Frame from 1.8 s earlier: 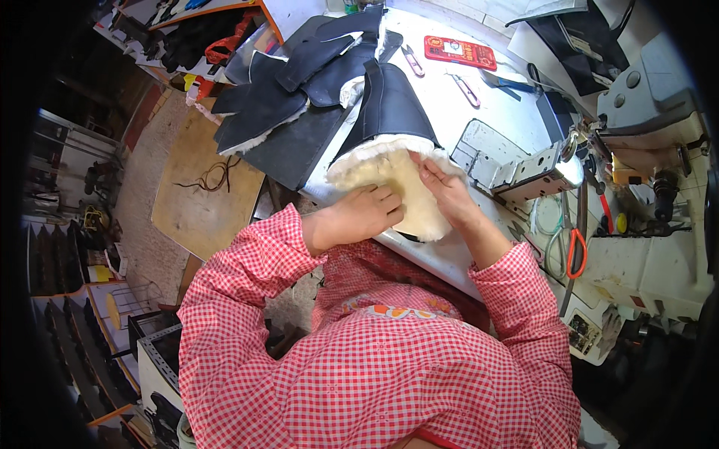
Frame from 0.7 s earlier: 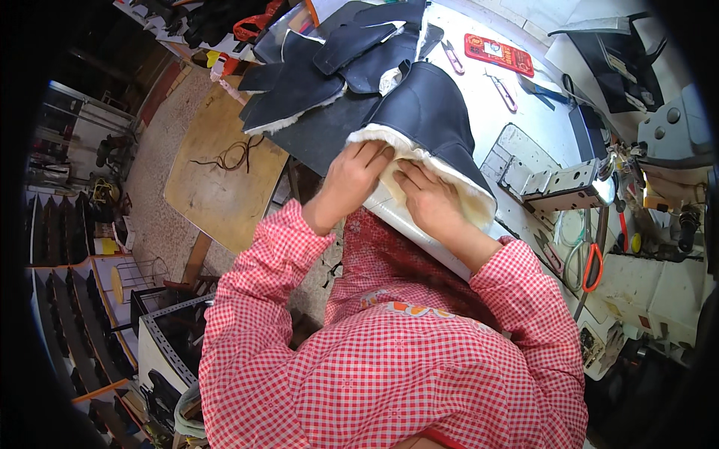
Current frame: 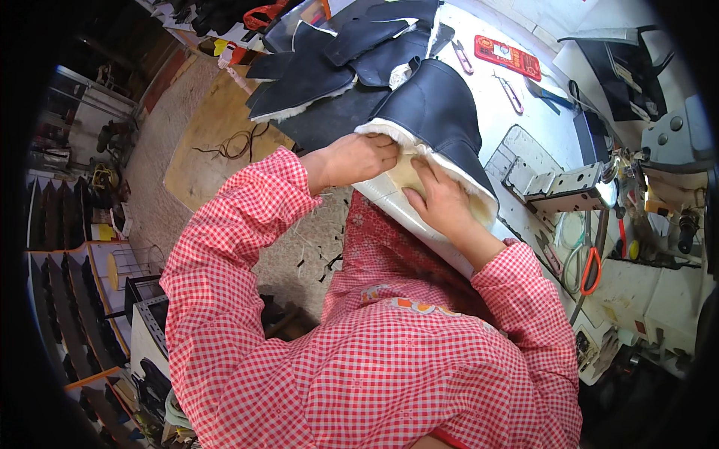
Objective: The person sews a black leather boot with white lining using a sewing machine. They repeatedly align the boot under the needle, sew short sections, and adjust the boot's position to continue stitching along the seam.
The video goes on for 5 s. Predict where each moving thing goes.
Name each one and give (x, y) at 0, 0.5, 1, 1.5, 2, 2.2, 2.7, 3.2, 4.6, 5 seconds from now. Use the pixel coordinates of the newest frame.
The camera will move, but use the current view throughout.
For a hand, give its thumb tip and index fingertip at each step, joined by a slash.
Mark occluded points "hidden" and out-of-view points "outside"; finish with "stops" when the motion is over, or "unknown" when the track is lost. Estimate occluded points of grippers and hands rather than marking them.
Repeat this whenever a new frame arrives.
black leather boot upper with white fleece lining: (434, 135) (431, 130) (431, 132) (428, 130) (431, 133) (438, 131) (468, 145) (475, 139) (505, 119) (564, 71)
left hand: (379, 167)/(392, 157) (383, 165)/(393, 159) (387, 169)/(395, 165) (385, 168)/(395, 158) (396, 166)/(397, 160) (403, 169)/(407, 161) (423, 173)/(432, 144) (429, 172)/(435, 158) (471, 77)/(470, 80) (543, 60)/(544, 61)
right hand: (403, 196)/(412, 162) (407, 196)/(414, 159) (398, 195)/(410, 165) (402, 181)/(406, 169) (404, 172)/(412, 160) (417, 164)/(419, 159) (435, 173)/(440, 169) (445, 172)/(448, 169) (539, 242)/(565, 217) (609, 206)/(616, 196)

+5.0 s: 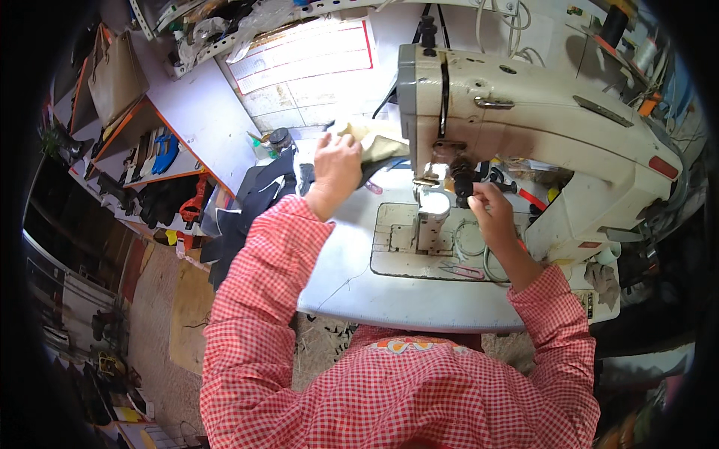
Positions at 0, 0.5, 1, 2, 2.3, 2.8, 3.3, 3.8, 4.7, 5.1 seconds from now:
black leather boot upper with white fleece lining: (371, 148) (378, 150) (393, 161) (394, 178) (391, 181) (384, 176) (392, 173) (387, 179) (393, 180) (395, 179)
left hand: (352, 156)/(355, 154) (407, 168)/(406, 168) (406, 193)/(405, 192) (406, 220)/(413, 212) (409, 226)/(411, 221) (410, 223)/(413, 216) (409, 218)/(407, 213) (416, 224)/(419, 218) stops
right hand: (470, 202)/(469, 191) (439, 188)/(433, 182) (451, 180)/(421, 184) (450, 213)/(443, 206) (476, 213)/(472, 200) (458, 204)/(463, 202) (466, 214)/(467, 209) (465, 211)/(468, 209) (446, 170)/(444, 165) (451, 175)/(448, 167)

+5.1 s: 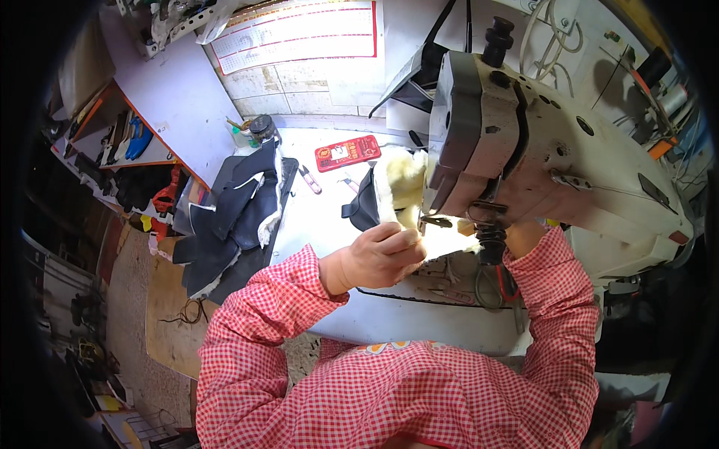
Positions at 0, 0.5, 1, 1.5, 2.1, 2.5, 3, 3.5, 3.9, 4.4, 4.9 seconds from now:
black leather boot upper with white fleece lining: (391, 193) (390, 195) (388, 196) (389, 204) (388, 222) (390, 229) (453, 220) (464, 221) (464, 222) (401, 211) (386, 195)
left hand: (412, 259)/(420, 252) (413, 261)/(419, 252) (408, 266)/(420, 259) (371, 244)/(391, 250) (368, 195)/(388, 197) (365, 197)/(387, 195) (363, 181)/(384, 185) (386, 168)/(399, 173) (394, 199)/(374, 175) (383, 194)/(383, 182) (401, 220)/(374, 199)
right hand: (451, 190)/(449, 180) (439, 263)/(439, 250) (424, 256)/(418, 238) (430, 252)/(423, 242) (410, 256)/(411, 252) (414, 261)/(415, 255) (411, 263)/(416, 256) (409, 263)/(416, 259) (408, 259)/(405, 248) (411, 259)/(405, 255) (419, 261)/(416, 258)

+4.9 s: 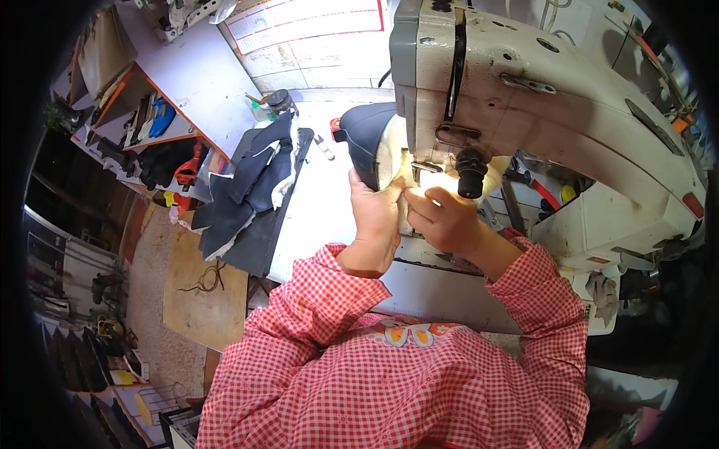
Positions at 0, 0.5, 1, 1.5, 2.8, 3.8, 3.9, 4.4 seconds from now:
black leather boot upper with white fleece lining: (388, 152) (394, 157) (391, 152) (340, 199) stops
left hand: (402, 177)/(377, 157) (418, 200)/(379, 177) (407, 185)/(378, 164) (315, 213)/(301, 204) (340, 226)/(336, 220) (337, 246)/(332, 228) (337, 247)/(332, 230) (337, 256)/(337, 242)
right hand: (420, 218)/(416, 214) (432, 222)/(428, 210) (424, 219)/(417, 208) (417, 292)/(407, 283) (350, 236)/(347, 232) (341, 228)/(339, 226) (342, 228)/(341, 225) (347, 223)/(346, 221)

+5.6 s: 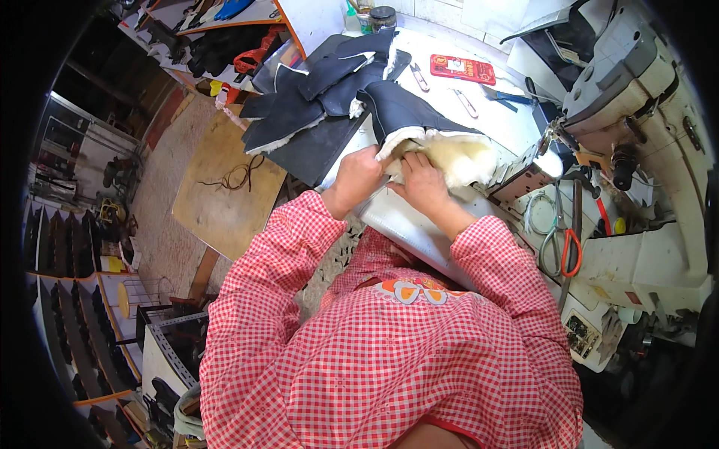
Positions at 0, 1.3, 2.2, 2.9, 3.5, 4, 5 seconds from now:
black leather boot upper with white fleece lining: (421, 132) (421, 220) (414, 229) stops
left hand: (381, 166)/(393, 156) (423, 191)/(432, 184) (416, 202)/(430, 186) (424, 196)/(429, 196) (437, 179)/(441, 182) (407, 204)/(417, 187) (422, 213)/(419, 201)
right hand: (394, 186)/(402, 165) (434, 182)/(434, 182) (442, 212)/(441, 196) (442, 214)/(452, 192) (433, 202)/(438, 182) (432, 205)/(427, 177) (434, 196)/(431, 172)

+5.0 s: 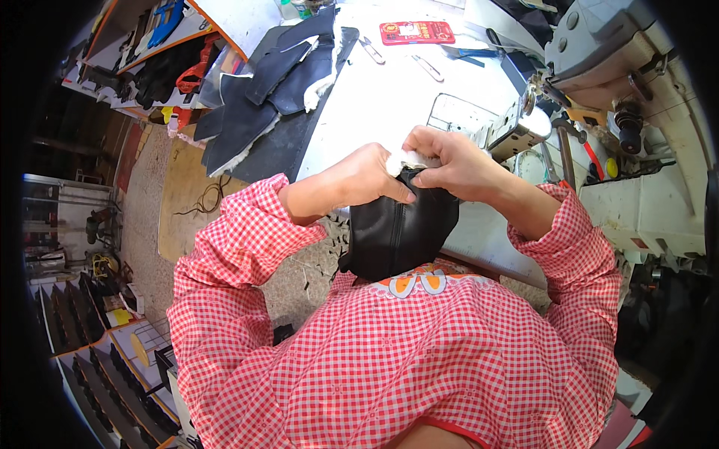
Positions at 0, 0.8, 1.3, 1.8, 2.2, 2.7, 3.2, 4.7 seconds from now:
black leather boot upper with white fleece lining: (402, 224) (385, 137) (385, 140) (375, 142) (377, 140) (379, 140) (380, 138) (387, 134)
left hand: (407, 201)/(400, 187) (372, 189)/(371, 186) (378, 199)/(379, 190) (379, 213)/(380, 193) (393, 196)/(388, 189) (385, 190)/(384, 172) (383, 194)/(385, 188) (367, 185)/(371, 178)
right hand: (415, 180)/(407, 154) (388, 198)/(389, 194) (403, 165)/(396, 159) (395, 173)/(391, 170) (403, 163)/(401, 162) (401, 163)/(398, 163) (394, 164)/(392, 160) (387, 193)/(389, 176)

